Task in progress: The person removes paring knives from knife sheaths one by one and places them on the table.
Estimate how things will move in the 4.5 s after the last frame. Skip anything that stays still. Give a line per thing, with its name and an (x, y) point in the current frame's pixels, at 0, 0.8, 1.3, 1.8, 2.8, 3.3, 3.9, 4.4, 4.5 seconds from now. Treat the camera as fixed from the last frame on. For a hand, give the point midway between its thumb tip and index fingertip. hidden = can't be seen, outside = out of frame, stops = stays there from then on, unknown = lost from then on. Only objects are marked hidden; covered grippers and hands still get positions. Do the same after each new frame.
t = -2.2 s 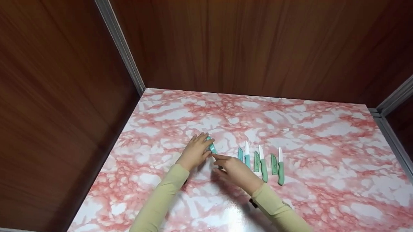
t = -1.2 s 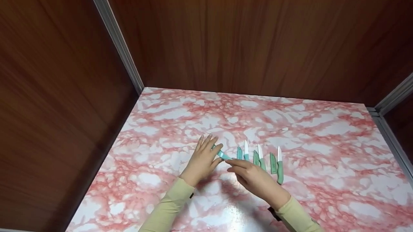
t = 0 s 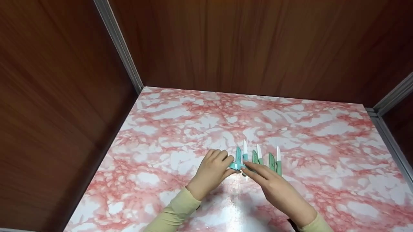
teal-handled paring knife: (243, 167) (257, 169) (258, 171) (258, 171) (260, 170) stops
teal knife sheath: (233, 166) (246, 168) (247, 169) (245, 169) stops
left hand: (237, 166) (254, 168) (260, 168) (260, 168) (258, 169) stops
right hand: (254, 172) (269, 169) (269, 168) (265, 167) (269, 168) stops

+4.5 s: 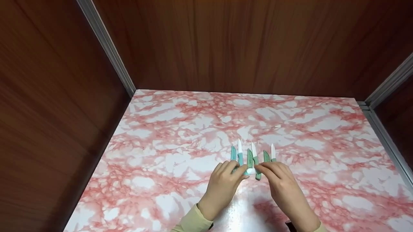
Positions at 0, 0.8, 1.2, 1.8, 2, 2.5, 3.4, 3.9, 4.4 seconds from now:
teal-handled paring knife: (255, 171) (257, 171) (258, 171) (260, 171) (260, 171) (261, 171) (262, 171) (264, 171) (267, 170)

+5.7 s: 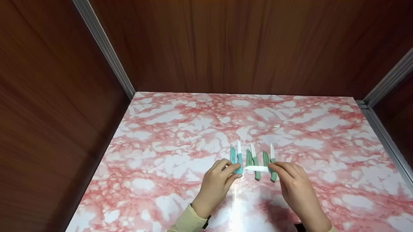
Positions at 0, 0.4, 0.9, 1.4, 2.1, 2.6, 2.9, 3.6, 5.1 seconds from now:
teal-handled paring knife: (268, 169) (269, 170) (269, 173) (267, 174) (266, 175) (269, 176) (270, 177) (270, 178) (289, 174)
teal knife sheath: (234, 171) (238, 169) (236, 172) (238, 178) (240, 180) (242, 178) (243, 179) (247, 181) (272, 172)
left hand: (244, 168) (243, 166) (242, 171) (246, 176) (249, 179) (250, 172) (249, 170) (252, 170) (275, 163)
right hand: (276, 167) (277, 168) (272, 172) (269, 173) (267, 174) (270, 174) (270, 173) (271, 174) (292, 169)

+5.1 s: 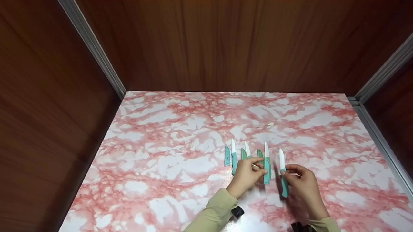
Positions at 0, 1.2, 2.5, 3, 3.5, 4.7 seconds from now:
teal-handled paring knife: (283, 173) (288, 167) stops
teal knife sheath: (267, 171) (274, 163) (282, 161) stops
left hand: (269, 162) (276, 155) (281, 156) stops
right hand: (286, 167) (291, 161) stops

